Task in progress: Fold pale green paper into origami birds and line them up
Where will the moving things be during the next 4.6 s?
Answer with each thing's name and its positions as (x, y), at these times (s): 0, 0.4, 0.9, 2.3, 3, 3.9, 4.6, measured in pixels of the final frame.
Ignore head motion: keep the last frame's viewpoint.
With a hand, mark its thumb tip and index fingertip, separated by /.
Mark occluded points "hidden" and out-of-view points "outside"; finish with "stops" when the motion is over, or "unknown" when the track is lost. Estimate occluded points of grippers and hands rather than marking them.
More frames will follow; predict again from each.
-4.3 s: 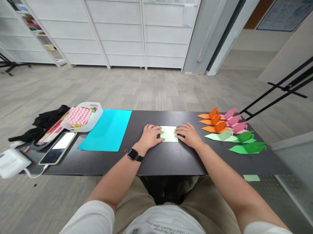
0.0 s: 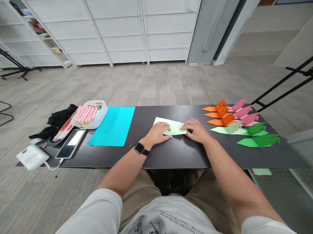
left hand: (172, 137)/(171, 132) (172, 137)/(172, 134) (171, 136)/(171, 133) (172, 135)/(173, 130) (172, 135)/(173, 130) (170, 134)/(171, 126) (169, 133)/(169, 131)
right hand: (187, 132)/(181, 131) (186, 129)/(182, 129) (180, 125)/(179, 123) (178, 129)/(184, 116) (193, 121)/(191, 116) (180, 130)/(174, 130) (183, 127)/(179, 126)

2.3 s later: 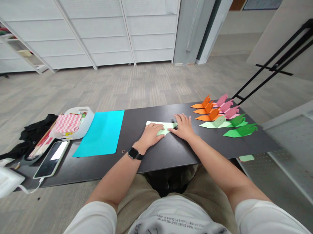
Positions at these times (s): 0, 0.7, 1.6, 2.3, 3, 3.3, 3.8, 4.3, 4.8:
left hand: (164, 136)/(165, 130) (164, 135)/(165, 130) (162, 135)/(162, 126) (161, 133)/(161, 132) (155, 126)/(155, 127) (151, 128)/(156, 123) (162, 134)/(161, 130) (166, 136)/(165, 136) (166, 137)/(165, 133)
right hand: (169, 128)/(174, 115) (183, 119)/(181, 114) (171, 130)/(166, 130) (174, 126)/(170, 125) (177, 122)/(174, 116) (170, 139)/(166, 131) (174, 126)/(172, 127) (174, 125)/(173, 123) (173, 125)/(171, 122)

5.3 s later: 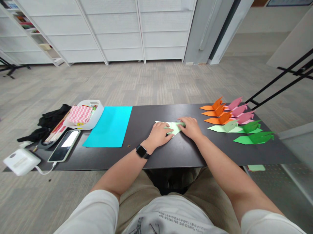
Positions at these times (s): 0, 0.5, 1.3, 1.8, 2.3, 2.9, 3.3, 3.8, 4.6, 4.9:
pale green folded paper: (173, 127) (174, 127) (174, 127) (175, 127) (172, 128) (174, 127) (175, 122) (167, 112) (168, 113) (165, 113)
left hand: (173, 135)/(173, 132) (174, 136)/(175, 132) (173, 136)/(174, 133) (174, 137)/(174, 133) (171, 136)/(175, 132) (170, 134)/(172, 132) (168, 131)/(168, 125) (159, 114)/(160, 118) (158, 115)/(159, 117) (154, 113)/(155, 113)
right hand: (179, 125)/(177, 120) (176, 130)/(179, 116) (188, 122)/(192, 112) (182, 125)/(185, 116) (178, 126)/(176, 123) (180, 125)/(177, 123) (183, 120)/(182, 121) (176, 117)/(174, 118) (173, 122)/(171, 122) (176, 123)/(175, 117)

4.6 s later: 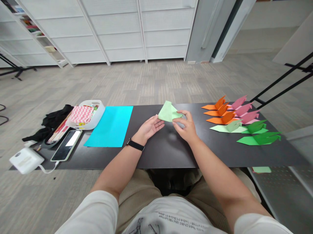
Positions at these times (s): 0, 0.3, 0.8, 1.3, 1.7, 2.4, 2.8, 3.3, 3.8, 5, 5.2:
pale green folded paper: (169, 112) (166, 113) (166, 134) (171, 135) (171, 135) (170, 135) (170, 135) (172, 135) (173, 135) (168, 127) (170, 128)
left hand: (158, 115)/(159, 116) (154, 113)/(155, 113) (166, 121)/(164, 120) (167, 128)/(171, 122) (168, 129)/(173, 123) (155, 139)/(159, 132) (168, 129)/(169, 122) (172, 133)/(172, 124) (172, 133)/(172, 124) (162, 126)/(167, 121) (165, 128)/(168, 123)
right hand: (174, 122)/(172, 122) (176, 123)/(175, 117) (178, 117)/(175, 115) (176, 126)/(173, 120) (172, 128)/(170, 124) (172, 128)/(170, 124) (172, 128)/(170, 124) (172, 128)/(172, 126) (183, 135)/(180, 133) (178, 127)/(173, 124) (178, 126)/(173, 121)

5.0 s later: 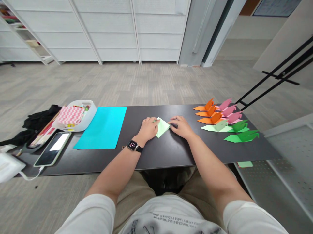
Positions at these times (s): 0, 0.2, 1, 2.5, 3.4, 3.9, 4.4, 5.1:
pale green folded paper: (162, 127) (164, 128) (167, 129) (168, 129) (169, 129) (168, 128) stops
left hand: (157, 126)/(161, 121) (159, 128)/(162, 123) (163, 131)/(166, 132) (166, 133)/(165, 133) (167, 135)/(168, 131) (168, 134)/(171, 129) (167, 134)/(171, 126) (164, 128)/(167, 125)
right hand: (171, 127)/(167, 124) (172, 126)/(167, 122) (172, 127)/(171, 127) (172, 125)/(172, 125) (174, 123)/(173, 123) (170, 127)/(171, 121) (171, 126)/(174, 118) (171, 122)/(170, 122)

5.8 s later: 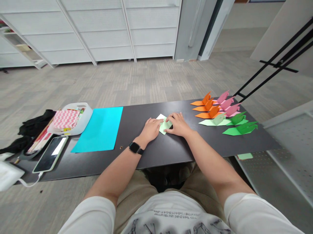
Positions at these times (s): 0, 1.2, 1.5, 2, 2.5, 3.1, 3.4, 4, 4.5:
left hand: (159, 125)/(165, 122) (151, 123)/(155, 122) (154, 123)/(156, 122) (156, 124)/(157, 123) (155, 123)/(155, 123) (156, 123)/(155, 123) (156, 123)/(155, 123) (157, 127)/(157, 123) (160, 133)/(158, 124)
right hand: (165, 131)/(166, 122) (169, 123)/(166, 121) (169, 124)/(165, 121) (167, 128)/(163, 125) (166, 128)/(162, 127) (165, 126)/(163, 125) (162, 127)/(160, 125) stops

